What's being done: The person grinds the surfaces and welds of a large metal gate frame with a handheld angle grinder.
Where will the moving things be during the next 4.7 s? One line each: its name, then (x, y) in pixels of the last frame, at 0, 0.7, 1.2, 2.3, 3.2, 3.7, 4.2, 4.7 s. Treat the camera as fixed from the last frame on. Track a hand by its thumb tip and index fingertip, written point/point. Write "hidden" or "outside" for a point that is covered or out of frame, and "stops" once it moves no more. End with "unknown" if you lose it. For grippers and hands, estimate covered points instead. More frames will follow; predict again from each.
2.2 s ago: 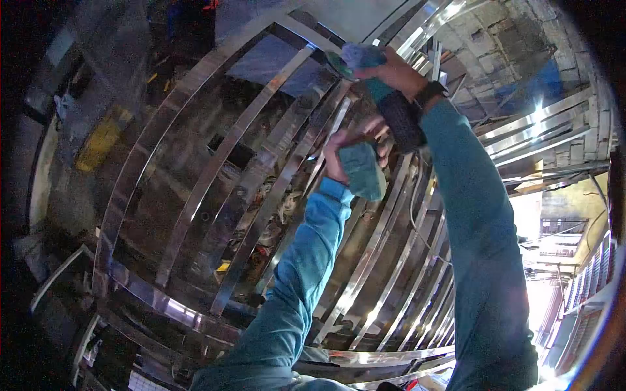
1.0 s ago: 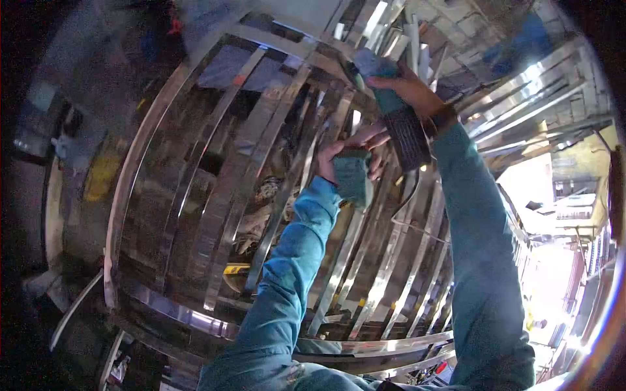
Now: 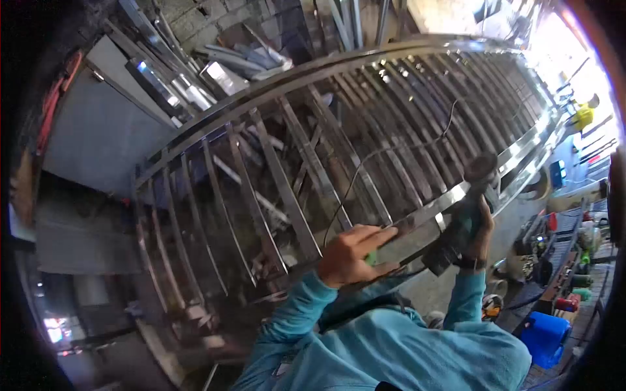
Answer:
green and black angle grinder: (464, 219) (465, 252) (510, 288) (560, 262) (586, 239) (594, 199) (589, 162) (582, 133)
green polishing compound block: (371, 257) (425, 302) (468, 278) (487, 141) (548, 64) (560, 53) (564, 85) (565, 108)
grinder power cord: (357, 171) (363, 178) (385, 174) (479, 187) (524, 137) (544, 117) (551, 120) (555, 123)
left hand: (398, 267)/(392, 230) (427, 306)/(441, 287) (478, 292)/(481, 263) (493, 106)/(488, 116) (552, 54)/(549, 57) (566, 47)/(561, 46) unknown
right hand: (484, 198)/(469, 197) (476, 231)/(469, 222) (529, 275)/(518, 272) (566, 259)/(562, 256) (589, 234)/(587, 236) (597, 199)/(594, 195) unknown

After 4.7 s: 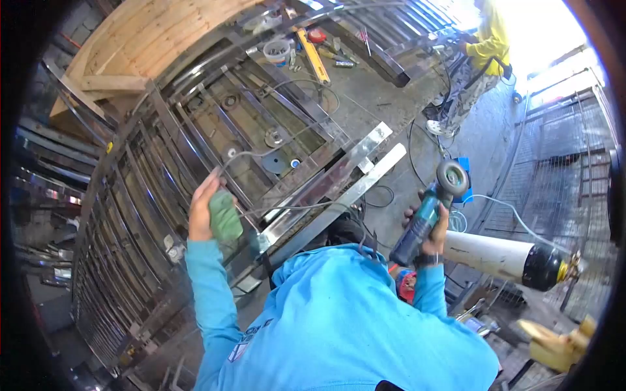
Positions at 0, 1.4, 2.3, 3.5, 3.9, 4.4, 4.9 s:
green and black angle grinder: (427, 215) (373, 88) stops
green polishing compound block: (225, 217) hidden (254, 268) (371, 155) (407, 113) (363, 110) (363, 110)
grinder power cord: (284, 208) (330, 88) stops
white extension socket with cable: (175, 251) (175, 251) (175, 251) (211, 146) (285, 94) (301, 134) (279, 131)
left hand: (213, 180)/(219, 169) (240, 244)/(236, 239) (248, 263)/(236, 250) (245, 207)/(234, 197) (295, 136)/(298, 135) (304, 168)/(292, 166) (259, 207)/(236, 199)
right hand: (439, 205)/(420, 196) (376, 96)/(382, 88) (264, 282)/(258, 254) (379, 147)/(366, 141) (405, 109)/(401, 106) (381, 107)/(381, 107) (380, 186)/(381, 176)

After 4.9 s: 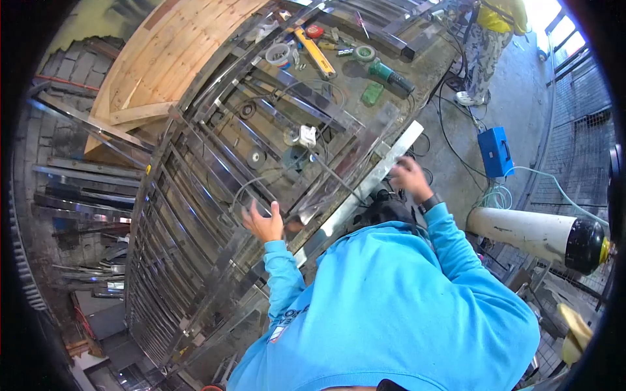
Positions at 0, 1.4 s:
left hand: (277, 203)/(256, 198) (348, 121)/(342, 114)
right hand: (393, 167)/(395, 157) (412, 87)/(413, 92)

